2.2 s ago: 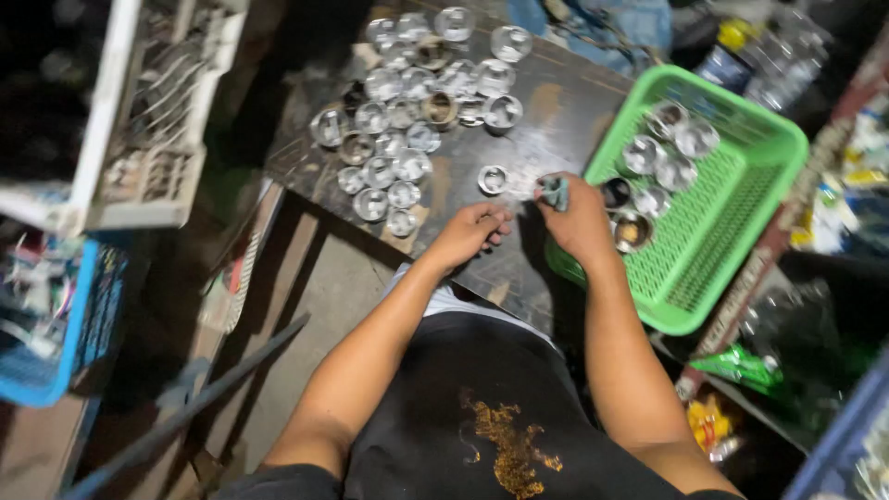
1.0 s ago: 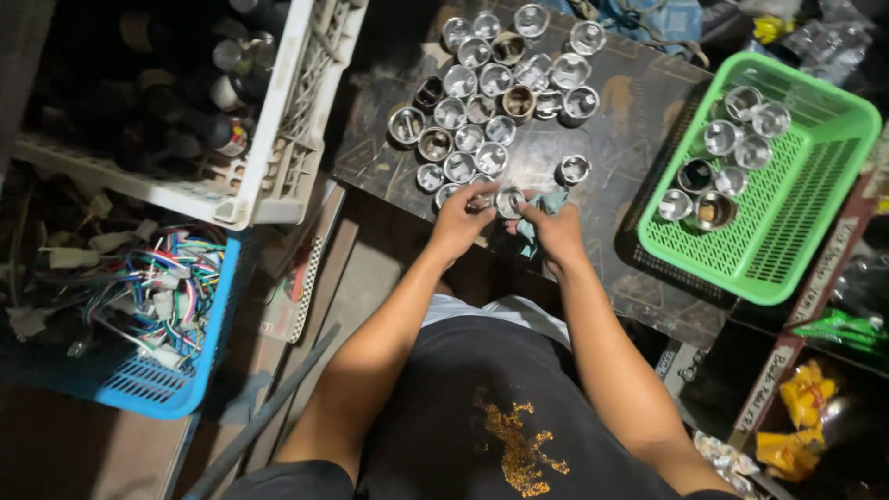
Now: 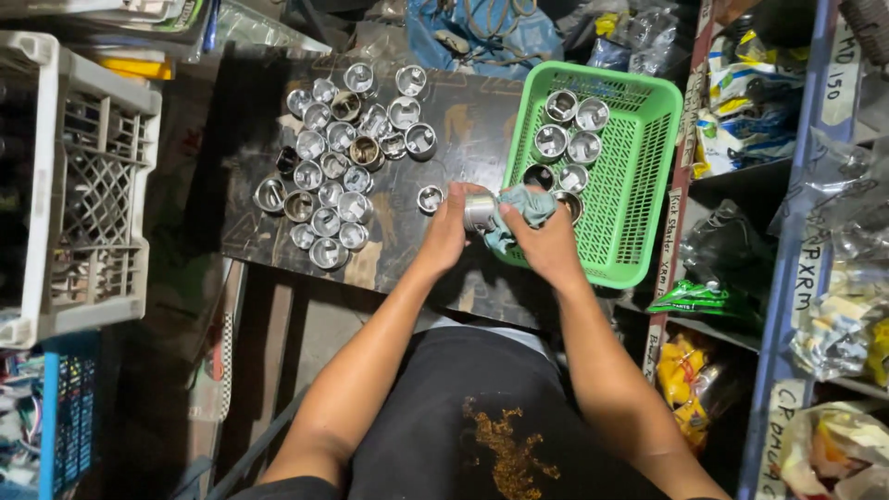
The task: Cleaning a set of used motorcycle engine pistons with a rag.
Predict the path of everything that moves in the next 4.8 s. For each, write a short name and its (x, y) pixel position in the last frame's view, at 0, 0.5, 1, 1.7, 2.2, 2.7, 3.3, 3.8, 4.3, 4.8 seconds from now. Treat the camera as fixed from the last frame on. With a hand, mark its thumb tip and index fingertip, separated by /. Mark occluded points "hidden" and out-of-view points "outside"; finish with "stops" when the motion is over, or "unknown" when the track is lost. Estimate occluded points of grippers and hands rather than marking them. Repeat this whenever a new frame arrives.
blue-green rag: (522, 211) (539, 199) (531, 210) (538, 198) (552, 192) (541, 199) (549, 201) (541, 205) (551, 191) (543, 203)
small silver piston: (479, 211) (492, 203) (498, 206) (509, 192) (510, 188) (516, 204) (511, 201) (509, 214) (494, 201) (505, 216)
left hand: (454, 184)/(488, 194) (476, 170)/(493, 190) (499, 186)/(498, 196) (507, 163)/(506, 178) (499, 156)/(509, 172) (513, 178)/(508, 190) (513, 178)/(507, 185) (515, 204)/(504, 194) (479, 166)/(488, 170) (504, 178)/(503, 203)
right hand: (498, 212)/(503, 198) (525, 193)/(523, 178) (507, 215)/(514, 192) (522, 196)/(528, 201) (531, 190)/(546, 171) (524, 205)/(537, 209) (524, 200)/(533, 203) (520, 206)/(530, 212) (543, 195)/(563, 216) (522, 205)/(530, 206)

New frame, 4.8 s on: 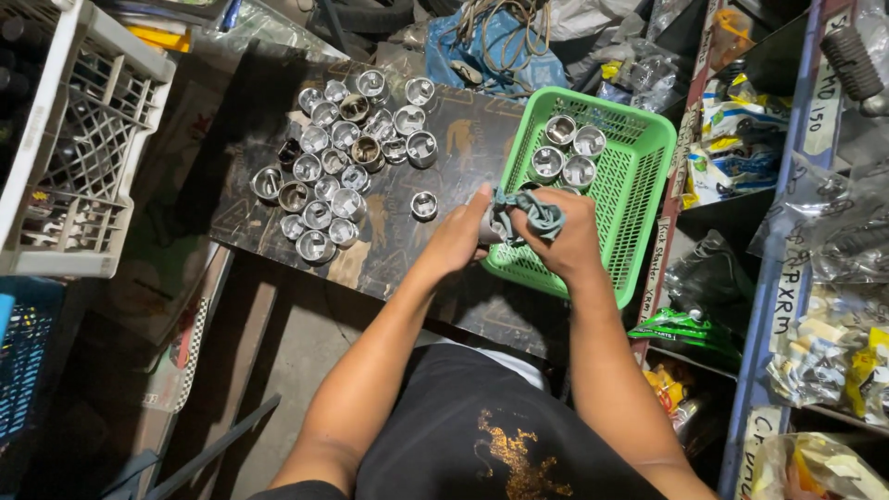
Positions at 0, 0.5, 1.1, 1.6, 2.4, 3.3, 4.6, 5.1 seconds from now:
blue-green rag: (531, 214) (539, 207) (552, 192) (520, 211) (515, 200) (586, 186) (558, 247) (519, 241)
small silver piston: (493, 225) (497, 216) (492, 210) (484, 222) (481, 215) (529, 207) (535, 256) (502, 248)
left hand: (495, 185)/(494, 215) (508, 204)/(498, 207) (485, 171)/(495, 216) (482, 192)/(488, 224) (473, 197)/(464, 184) (559, 212)/(532, 186) (508, 237)/(513, 222) (480, 226)/(487, 222)
right hand: (510, 214)/(518, 216) (518, 215)/(529, 227) (532, 192)/(536, 198) (495, 216)/(511, 219) (493, 213)/(516, 227) (562, 171)/(554, 153) (546, 253)/(556, 258) (515, 247)/(523, 252)

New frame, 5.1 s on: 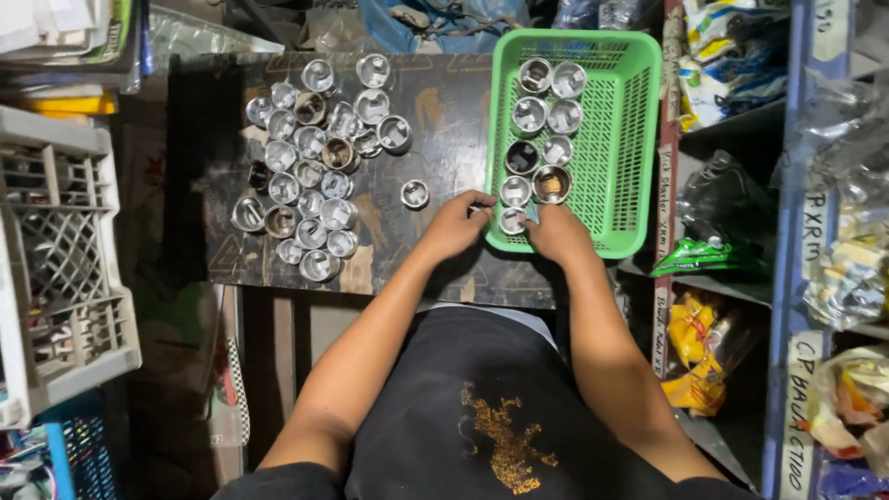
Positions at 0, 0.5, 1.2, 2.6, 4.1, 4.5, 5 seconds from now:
blue-green rag: (531, 214) (485, 197) (564, 161) (619, 138) (597, 193) (597, 209) (600, 201)
silver piston: (414, 194) (414, 194) (490, 163) (560, 138) (560, 197) stops
left hand: (489, 214)/(494, 205) (445, 243)/(438, 222) (494, 176)/(479, 140) (559, 124)/(559, 132) (547, 170)/(561, 189) (534, 167)/(550, 193) (535, 159)/(558, 185)
right hand: (528, 222)/(536, 223) (469, 196)/(470, 186) (618, 145)/(581, 131) (597, 142)/(653, 89) (549, 193)/(564, 197) (559, 212)/(563, 199) (562, 204)/(565, 193)

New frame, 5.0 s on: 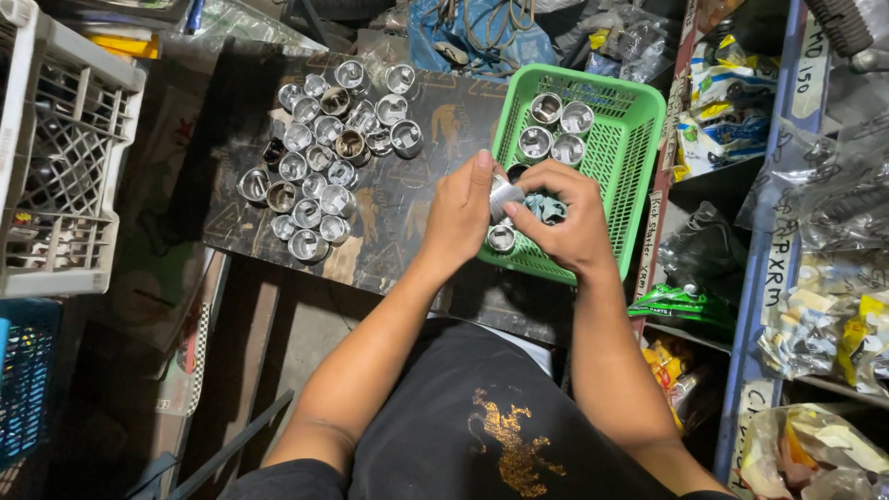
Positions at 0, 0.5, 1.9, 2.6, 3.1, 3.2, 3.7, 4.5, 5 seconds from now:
blue-green rag: (543, 208) (582, 173) (563, 172) (560, 173) (521, 199) (517, 200) (534, 193) (550, 181) (526, 194)
silver piston: (503, 197) (491, 186) (515, 167) (515, 177) (492, 194) (494, 195) (505, 209) (494, 199) (503, 223)
left hand: (482, 153)/(506, 188) (510, 169)/(501, 159) (530, 192)/(515, 136) (546, 204)/(522, 146) (522, 214)/(511, 146) (523, 220)/(510, 133) (520, 214)/(510, 125) (521, 217)/(508, 127) (525, 236)/(528, 143)
right hand: (507, 205)/(513, 197) (606, 149)/(608, 130) (538, 161)/(550, 134) (545, 165)/(540, 158) (488, 214)/(489, 185) (481, 216)/(504, 139) (511, 173)/(501, 196) (523, 184)/(540, 153) (471, 200)/(481, 186)

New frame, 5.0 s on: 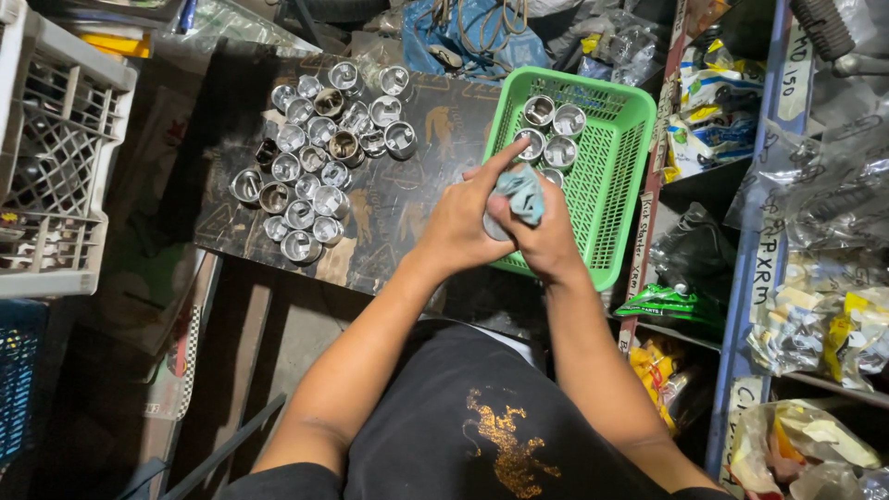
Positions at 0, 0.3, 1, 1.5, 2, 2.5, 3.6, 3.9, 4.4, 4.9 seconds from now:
blue-green rag: (521, 193) (535, 185) (612, 168) (536, 192) (528, 198) (518, 207) (499, 218) (511, 221) stops
silver piston: (497, 222) (501, 213) (493, 200) (494, 198) (494, 197) (493, 199) (481, 217) stops
left hand: (520, 235)/(522, 143) (520, 228)/(517, 130) (514, 216)/(509, 134) (518, 217)/(506, 119) (512, 211)/(504, 123) (520, 208)/(505, 126) (500, 221)/(507, 136) (499, 224)/(516, 136) (505, 224)/(515, 137) (509, 232)/(520, 147)
right hand: (466, 199)/(476, 185) (493, 179)/(493, 171) (624, 143)/(631, 130) (501, 206)/(515, 180) (512, 180)/(503, 191) (533, 170)/(512, 141) (481, 207)/(480, 176) (474, 219)/(473, 169) (482, 218)/(481, 173) (483, 216)/(481, 174)

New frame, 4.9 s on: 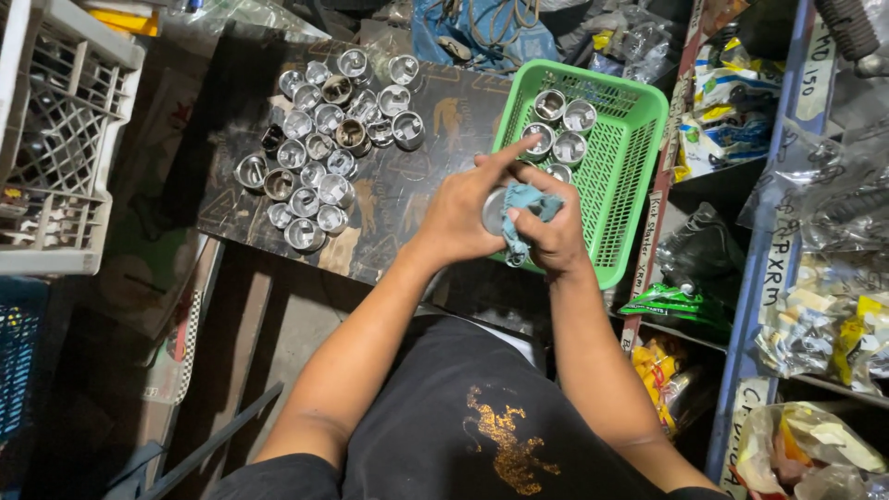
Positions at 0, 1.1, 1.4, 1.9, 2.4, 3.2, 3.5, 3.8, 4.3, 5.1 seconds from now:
blue-green rag: (526, 215) (510, 211) (509, 217) (525, 206) (548, 204) (524, 174) (527, 166) (545, 182) (583, 220) (565, 242)
silver piston: (497, 212) (490, 214) (495, 205) (504, 210) (488, 173) (510, 171) (517, 170) (534, 177) (553, 210) (539, 243)
left hand: (518, 226)/(534, 140) (513, 231)/(534, 141) (520, 228)/(542, 163) (526, 242)/(539, 158) (450, 132)/(497, 150) (492, 140)/(513, 170) (507, 130)/(516, 165) (543, 137)/(541, 168) (564, 166)/(553, 223) (508, 224)/(516, 233)
right hand: (494, 209)/(494, 166) (483, 210)/(492, 174) (475, 225)/(482, 177) (519, 183)/(508, 181) (540, 181)/(536, 160) (503, 186)/(545, 134) (501, 185)/(539, 139) (506, 199)/(540, 162) (549, 218)/(559, 193) (545, 239)/(564, 247)

